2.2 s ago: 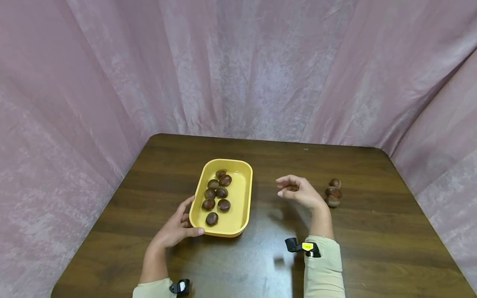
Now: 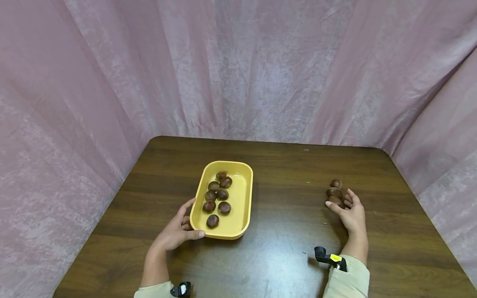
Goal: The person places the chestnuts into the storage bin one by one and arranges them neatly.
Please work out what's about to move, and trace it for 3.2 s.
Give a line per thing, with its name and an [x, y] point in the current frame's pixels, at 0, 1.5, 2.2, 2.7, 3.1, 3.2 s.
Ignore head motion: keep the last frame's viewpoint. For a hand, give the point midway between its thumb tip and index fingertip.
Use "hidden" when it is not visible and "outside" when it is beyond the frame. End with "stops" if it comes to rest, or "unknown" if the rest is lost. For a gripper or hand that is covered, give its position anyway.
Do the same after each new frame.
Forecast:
brown chestnut: [334, 201] [315, 192] [292, 188] [273, 189] [264, 185] [260, 184]
right hand: [336, 195] [309, 192] [287, 188] [268, 190] [258, 187] [255, 186]

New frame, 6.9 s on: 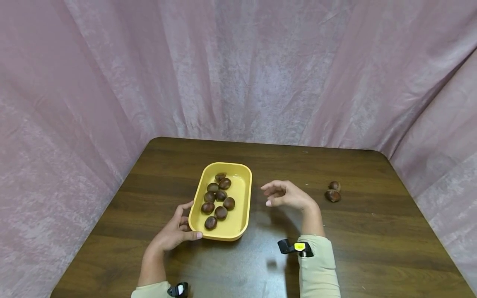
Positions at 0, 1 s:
right hand: [262, 196] [304, 193]

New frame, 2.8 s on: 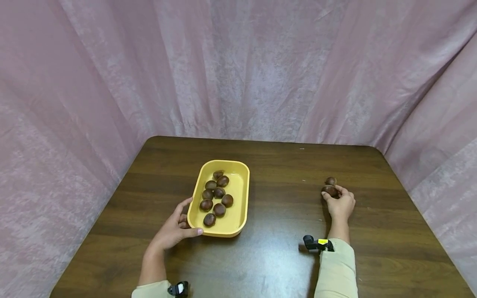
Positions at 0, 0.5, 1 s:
brown chestnut: [329, 191] [322, 188] [301, 175]
right hand: [327, 189] [320, 186] [298, 175]

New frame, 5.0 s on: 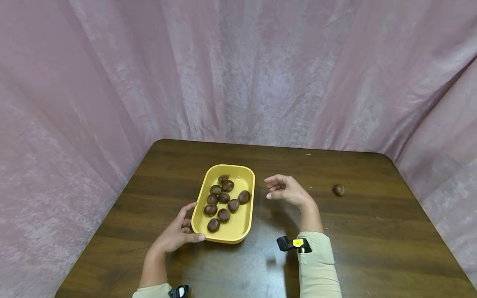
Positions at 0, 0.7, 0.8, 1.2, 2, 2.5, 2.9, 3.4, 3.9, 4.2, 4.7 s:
brown chestnut: [338, 190] [338, 190] [338, 190] [338, 190] [338, 190] [338, 190] [338, 190] [338, 190] [335, 192] [326, 191] [309, 194]
right hand: [264, 188] [286, 187] [289, 186] [304, 187] [328, 187] [345, 186] [341, 185] [337, 190] [333, 192] [324, 192] [305, 193]

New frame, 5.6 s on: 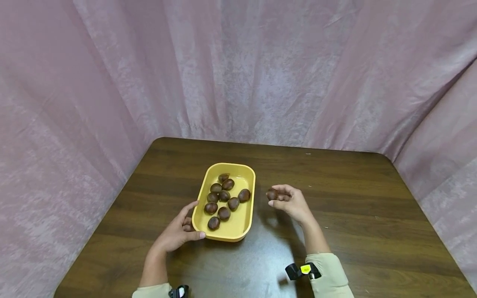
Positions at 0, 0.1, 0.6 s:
brown chestnut: [272, 195] [267, 194] [249, 190]
right hand: [269, 195] [264, 194] [246, 191]

